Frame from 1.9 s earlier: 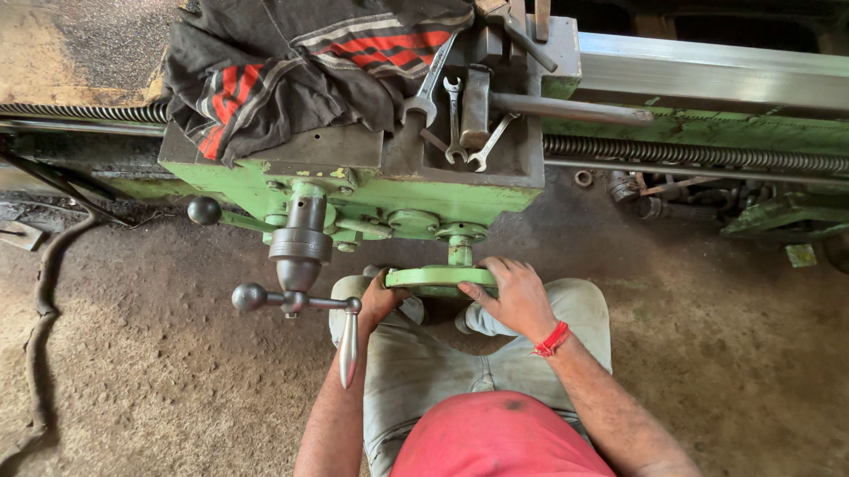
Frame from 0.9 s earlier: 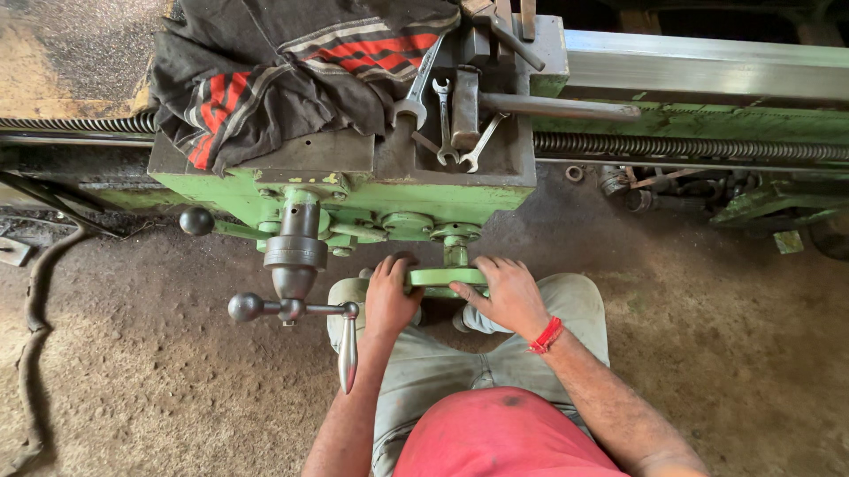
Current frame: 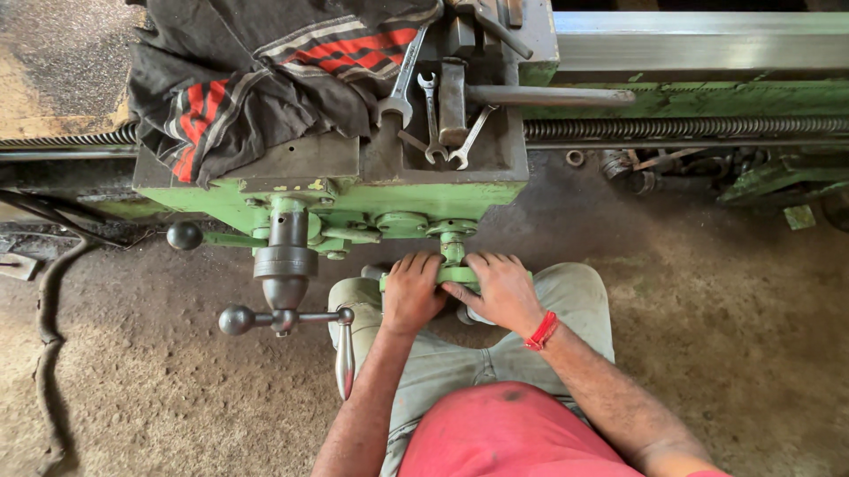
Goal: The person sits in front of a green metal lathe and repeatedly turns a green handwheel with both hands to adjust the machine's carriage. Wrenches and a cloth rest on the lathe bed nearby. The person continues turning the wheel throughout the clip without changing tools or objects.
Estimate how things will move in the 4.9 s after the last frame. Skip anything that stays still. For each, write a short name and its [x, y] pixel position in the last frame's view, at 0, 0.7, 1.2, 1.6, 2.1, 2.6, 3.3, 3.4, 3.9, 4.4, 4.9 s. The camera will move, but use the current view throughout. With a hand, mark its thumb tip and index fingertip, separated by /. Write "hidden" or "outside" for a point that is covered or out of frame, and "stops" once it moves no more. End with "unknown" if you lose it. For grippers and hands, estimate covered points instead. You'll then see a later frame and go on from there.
left hand: [443, 285]/[440, 258] [437, 278]/[425, 272] [436, 272]/[421, 272] [435, 270]/[420, 273] [431, 270]/[417, 272] [430, 268]/[416, 272] [430, 266]/[414, 273] stops
right hand: [447, 288]/[469, 260] [459, 291]/[470, 263] [483, 288]/[492, 255] [488, 286]/[493, 264] [486, 287]/[492, 264] [483, 286]/[492, 265] stops

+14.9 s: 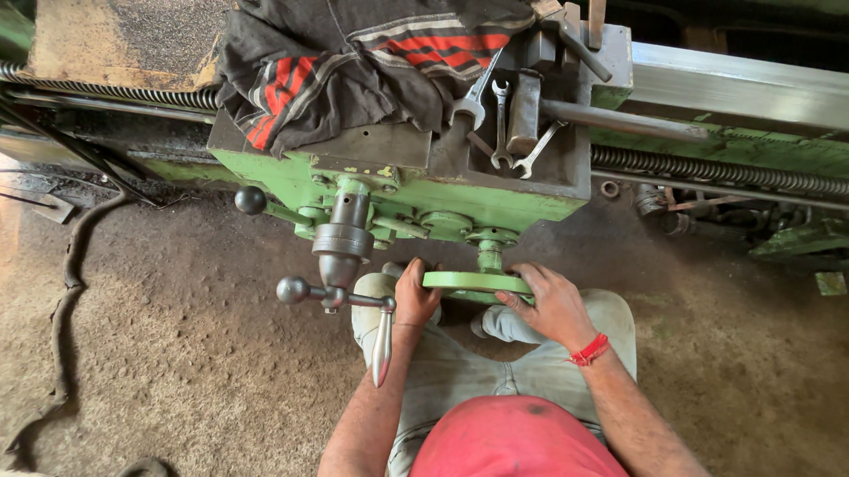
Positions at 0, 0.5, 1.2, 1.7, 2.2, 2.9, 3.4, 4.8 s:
left hand: [441, 269]/[425, 276] [440, 271]/[426, 275] [465, 297]/[450, 260] [493, 300]/[487, 273] [494, 297]/[481, 274] [484, 293]/[462, 274] [483, 292]/[461, 275] [475, 292]/[455, 273]
right hand: [498, 296]/[513, 271] [509, 296]/[521, 269] [501, 294]/[519, 271] [495, 296]/[515, 270] [493, 300]/[511, 273] [512, 307]/[525, 281] [512, 303]/[524, 282] [504, 303]/[526, 285]

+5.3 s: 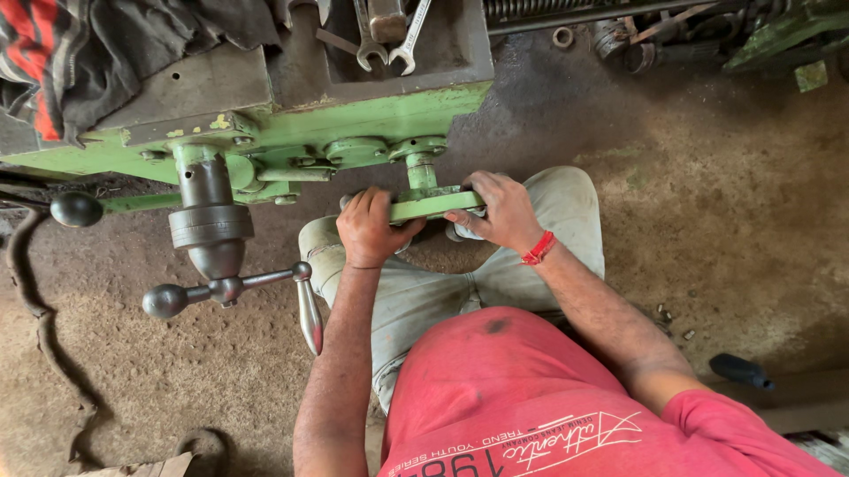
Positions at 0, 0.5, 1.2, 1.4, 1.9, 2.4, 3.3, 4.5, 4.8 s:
right hand: [446, 219]/[468, 188] [444, 218]/[467, 190] [440, 216]/[466, 189] [439, 218]/[465, 190] [437, 217]/[463, 190] [458, 217]/[469, 179] stops

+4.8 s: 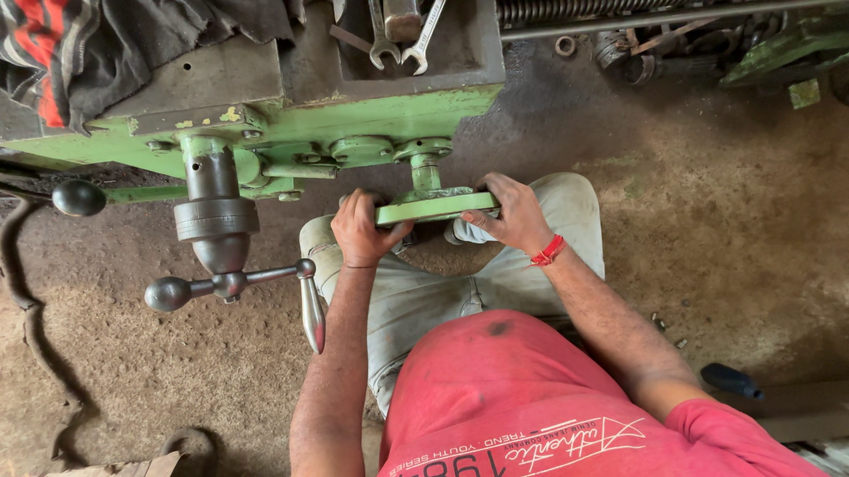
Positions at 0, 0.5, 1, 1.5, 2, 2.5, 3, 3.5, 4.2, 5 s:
right hand: [463, 219]/[485, 195] [460, 220]/[481, 194] [457, 220]/[479, 193] [454, 221]/[477, 193] [453, 221]/[477, 193] [453, 220]/[476, 191] [451, 221]/[476, 193] [449, 222]/[474, 194] [435, 223]/[465, 199] [428, 224]/[447, 200]

